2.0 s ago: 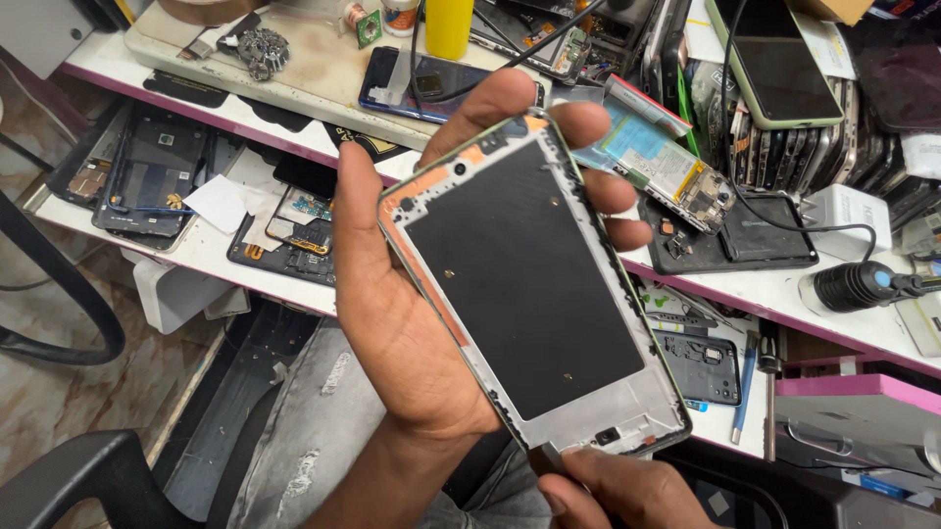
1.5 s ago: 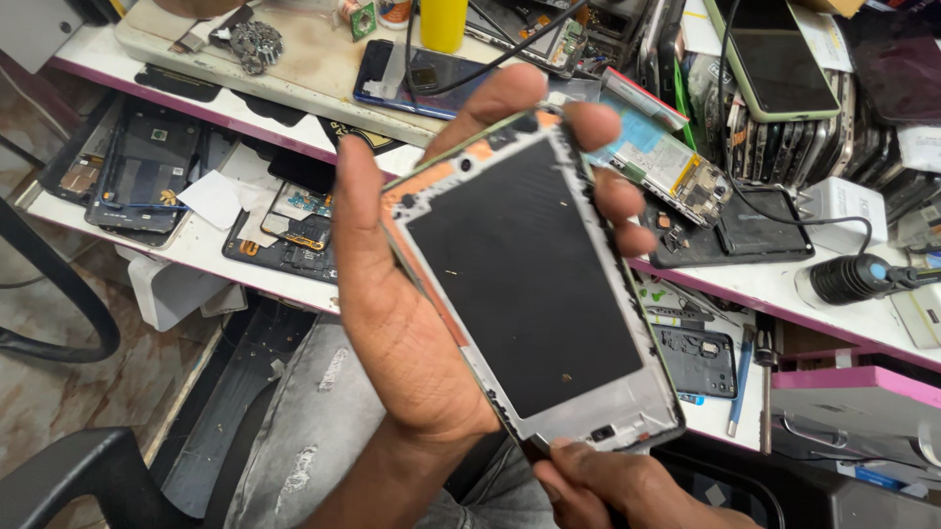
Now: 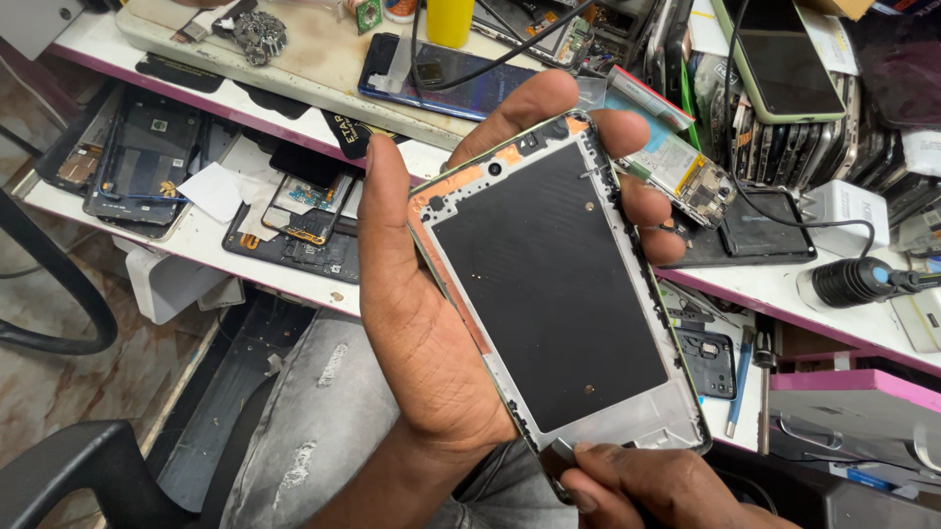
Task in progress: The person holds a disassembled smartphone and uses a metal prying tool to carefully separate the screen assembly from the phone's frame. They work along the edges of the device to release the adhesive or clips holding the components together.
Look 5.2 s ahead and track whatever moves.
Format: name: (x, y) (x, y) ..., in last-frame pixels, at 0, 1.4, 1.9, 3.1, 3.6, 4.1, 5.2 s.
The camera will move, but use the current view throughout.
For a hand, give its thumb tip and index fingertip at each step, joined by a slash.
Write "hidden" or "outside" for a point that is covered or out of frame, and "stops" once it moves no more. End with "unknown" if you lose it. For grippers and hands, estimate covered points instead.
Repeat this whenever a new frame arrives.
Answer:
green-edged disassembled phone frame: (556, 294) (581, 319) (585, 327) (548, 313) (554, 324) (519, 320) (490, 377)
left hand: (372, 170)/(549, 141) (418, 167)/(593, 162) (423, 181)/(597, 169) (353, 237)/(518, 159) (328, 218)/(509, 154) (232, 294)/(443, 183) (235, 423)/(377, 231)
right hand: (581, 469)/(613, 455) (573, 437)/(595, 444) (571, 441)/(600, 441) (567, 459)/(586, 435) (837, 462)/(809, 398) (608, 467)/(626, 441) (594, 465)/(602, 443)

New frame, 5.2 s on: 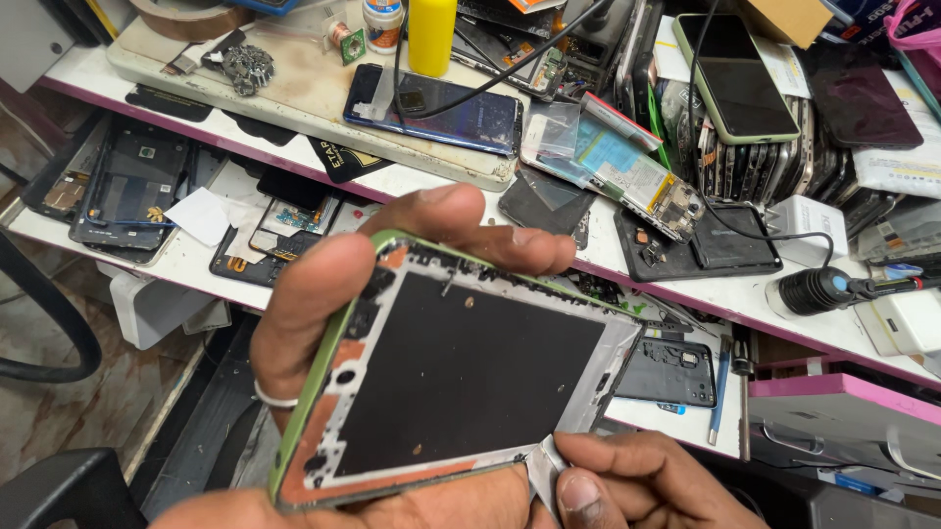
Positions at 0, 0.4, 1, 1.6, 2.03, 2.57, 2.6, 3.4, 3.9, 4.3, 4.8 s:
green-edged disassembled phone frame: (463, 375) (455, 392) (441, 396) (434, 373) (455, 393) (466, 399) (466, 398) (474, 398) (473, 407) (472, 403) (464, 386)
left hand: (229, 423)/(358, 246) (316, 288)/(445, 228) (274, 299)/(403, 233) (199, 458)/(295, 301) (305, 325)/(403, 246) (317, 333)/(446, 257) (317, 337)/(444, 260) (360, 398)/(411, 272) (325, 333)/(459, 255) (340, 310)/(473, 260) (329, 293)/(464, 235)

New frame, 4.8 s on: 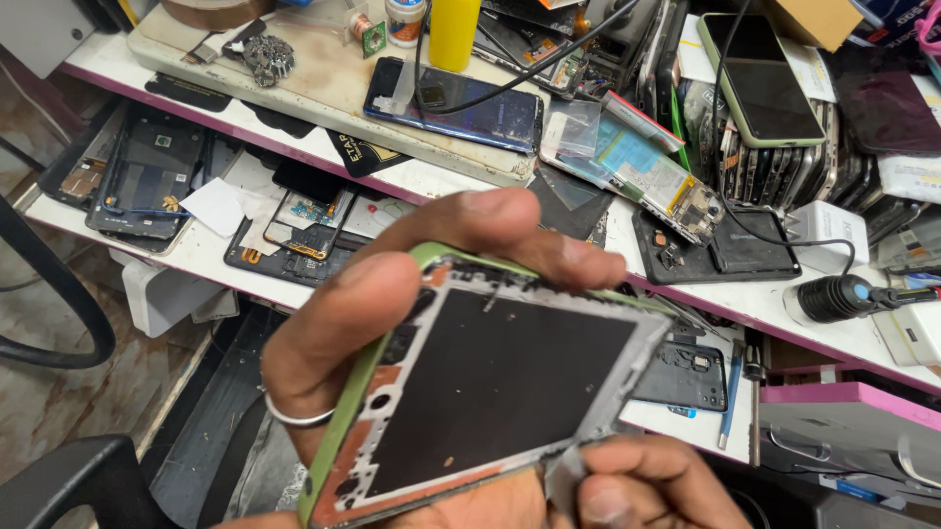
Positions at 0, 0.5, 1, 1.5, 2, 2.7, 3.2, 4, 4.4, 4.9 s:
green-edged disassembled phone frame: (497, 385) (503, 403) (526, 416) (584, 464) (597, 453) (494, 379) (499, 384) (505, 416) (515, 412) (530, 402)
thin metal prying blade: (565, 476) (554, 464) (559, 451) hidden hidden hidden (631, 428) (565, 455) (578, 449) (569, 458)
left hand: (364, 288)/(498, 233) (441, 369)/(455, 277) (507, 507)/(494, 435) (646, 450)/(631, 470) (637, 484)/(626, 459) (396, 450)/(405, 298) (375, 345)/(416, 280) (377, 386)/(497, 268) (365, 301)/(518, 232) (401, 341)/(470, 276)
right hand: (600, 486)/(600, 466) (583, 472)/(593, 439) (582, 462)/(594, 431) (586, 451)/(611, 362) (596, 450)/(595, 423) (662, 449)/(672, 435) (645, 463)/(638, 466) (582, 464)/(602, 442) (586, 458)/(603, 439) (589, 465)/(596, 440)

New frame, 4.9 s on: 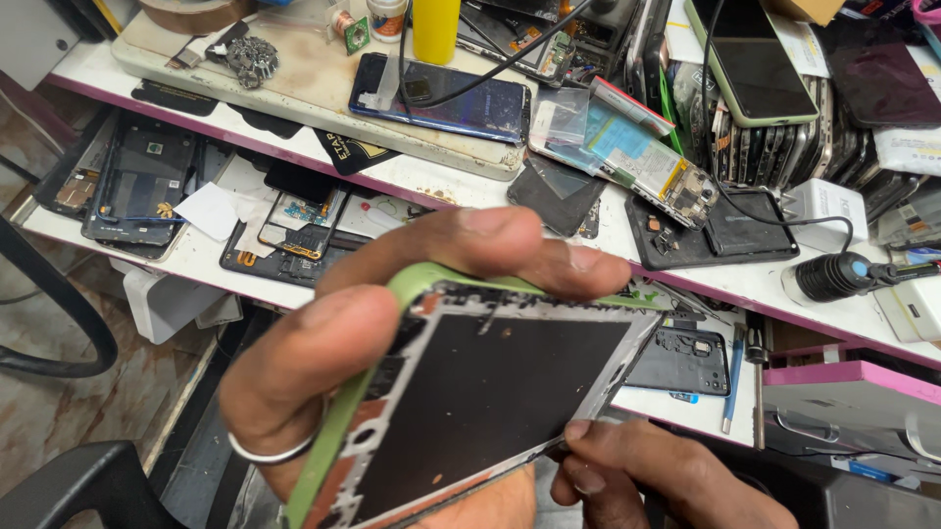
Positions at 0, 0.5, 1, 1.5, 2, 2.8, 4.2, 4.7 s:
green-edged disassembled phone frame: (493, 400) (515, 415) (518, 478) hidden hidden (473, 488) (491, 423) (490, 415)
left hand: (359, 342)/(426, 273) (472, 498)/(455, 432) (563, 468)/(549, 410) (769, 458)/(676, 471) (701, 419)/(610, 457) (572, 414)/(534, 361) (420, 483)/(388, 427) (313, 364)/(450, 309)
right hand: (580, 458)/(586, 432) (584, 447)/(588, 444) (582, 452)/(591, 432) (583, 455)/(594, 422) (587, 472)/(600, 442) (587, 474)/(595, 452) (590, 468)/(609, 459) (592, 465)/(606, 446)

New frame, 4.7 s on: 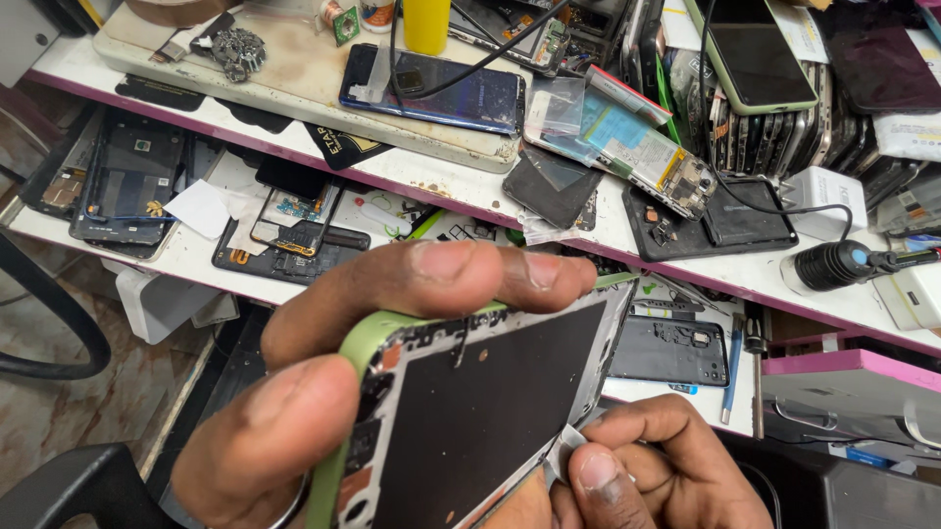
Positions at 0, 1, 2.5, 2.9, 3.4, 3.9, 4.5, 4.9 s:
green-edged disassembled phone frame: (485, 414) (488, 399) (499, 391) (503, 386) (469, 369) (403, 361) (384, 371) (382, 348)
thin metal prying blade: (565, 453) (583, 456) (598, 481) (593, 486) (547, 486) (569, 443) (556, 421) (553, 421)
left hand: (300, 365)/(442, 305) (332, 293)/(462, 248) (348, 273)/(496, 216) (356, 278)/(500, 223) (263, 367)/(363, 281) (216, 364)/(313, 255) (156, 286)/(266, 195) (135, 285)/(261, 190)
right hand: (590, 457)/(604, 438) (612, 458)/(625, 436) (581, 475)/(601, 461) (579, 487)/(592, 464) (571, 518)/(555, 471) (573, 455)/(594, 437) (569, 438)/(578, 426) (559, 429)/(578, 422)

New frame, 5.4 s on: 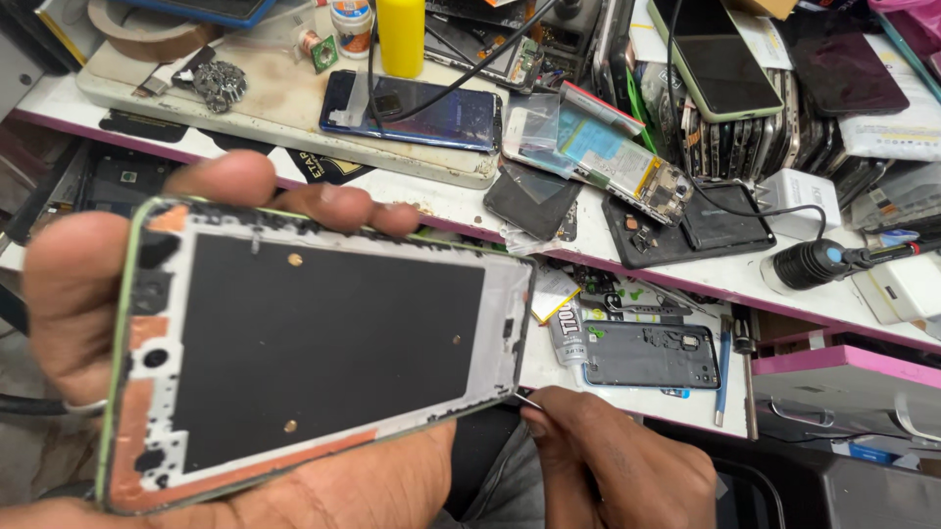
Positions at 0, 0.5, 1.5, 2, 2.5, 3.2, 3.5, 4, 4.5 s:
green-edged disassembled phone frame: (331, 350) (389, 256) (279, 328) (236, 340) (223, 391) (278, 391) (282, 383) (307, 376) (303, 356)
thin metal prying blade: (526, 401) (501, 341) (500, 408) (535, 424) (571, 441) (540, 451) (541, 449) (519, 451) (506, 447)
left hand: (133, 314)/(247, 208) (200, 295)/(300, 195) (32, 259)/(169, 155) outside/(139, 142) outside/(137, 113) outside/(129, 117) outside/(130, 123) outside/(138, 129) (1, 197)/(156, 122)
right hand: (534, 409)/(543, 395) (502, 356)/(510, 352) (525, 413)/(523, 400) (538, 388)/(528, 380) (577, 438)/(578, 440) (537, 447)/(546, 436) (537, 445)/(548, 436) (522, 442)/(531, 423) (541, 448)/(527, 419)

